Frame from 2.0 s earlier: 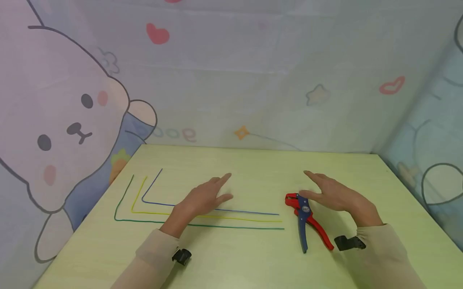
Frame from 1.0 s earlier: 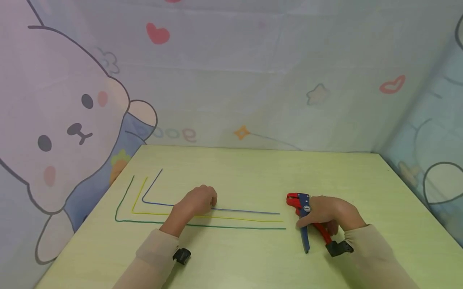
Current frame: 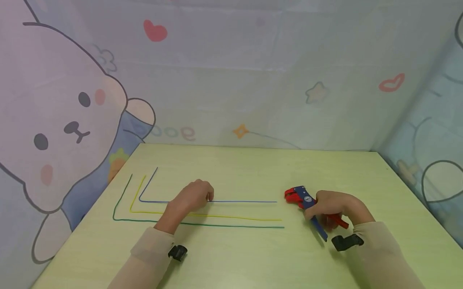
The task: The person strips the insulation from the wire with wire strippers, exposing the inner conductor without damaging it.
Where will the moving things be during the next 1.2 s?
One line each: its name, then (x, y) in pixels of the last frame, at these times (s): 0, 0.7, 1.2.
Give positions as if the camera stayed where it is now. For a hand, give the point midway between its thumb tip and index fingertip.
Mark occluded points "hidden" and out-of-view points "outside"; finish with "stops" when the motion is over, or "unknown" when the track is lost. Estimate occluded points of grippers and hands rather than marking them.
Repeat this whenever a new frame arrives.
red and blue wire stripper: (310, 205) (305, 196) (303, 187)
blue wire: (223, 201) (221, 193) (221, 189)
right hand: (305, 211) (296, 202) (290, 195)

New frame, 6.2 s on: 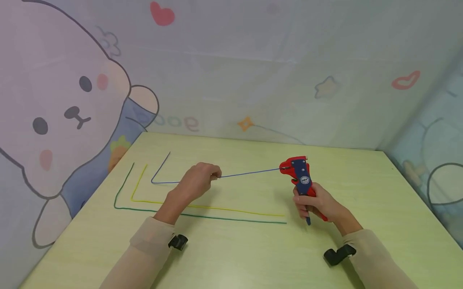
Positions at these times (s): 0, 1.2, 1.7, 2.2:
red and blue wire stripper: (305, 185) (307, 185) (310, 182) (318, 180)
right hand: (291, 195) (293, 196) (298, 191) (304, 190)

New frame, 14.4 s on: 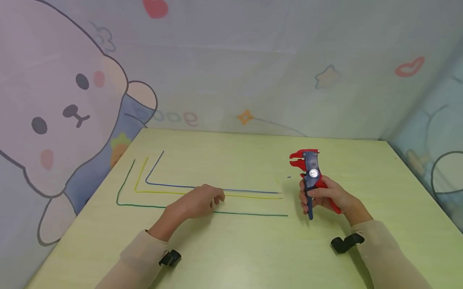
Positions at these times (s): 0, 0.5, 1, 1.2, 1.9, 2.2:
green wire: (218, 212) (217, 208) (216, 209) (217, 206) (223, 195) (222, 191)
left hand: (215, 200) (214, 199) (213, 202) (213, 199) (221, 192) (221, 189)

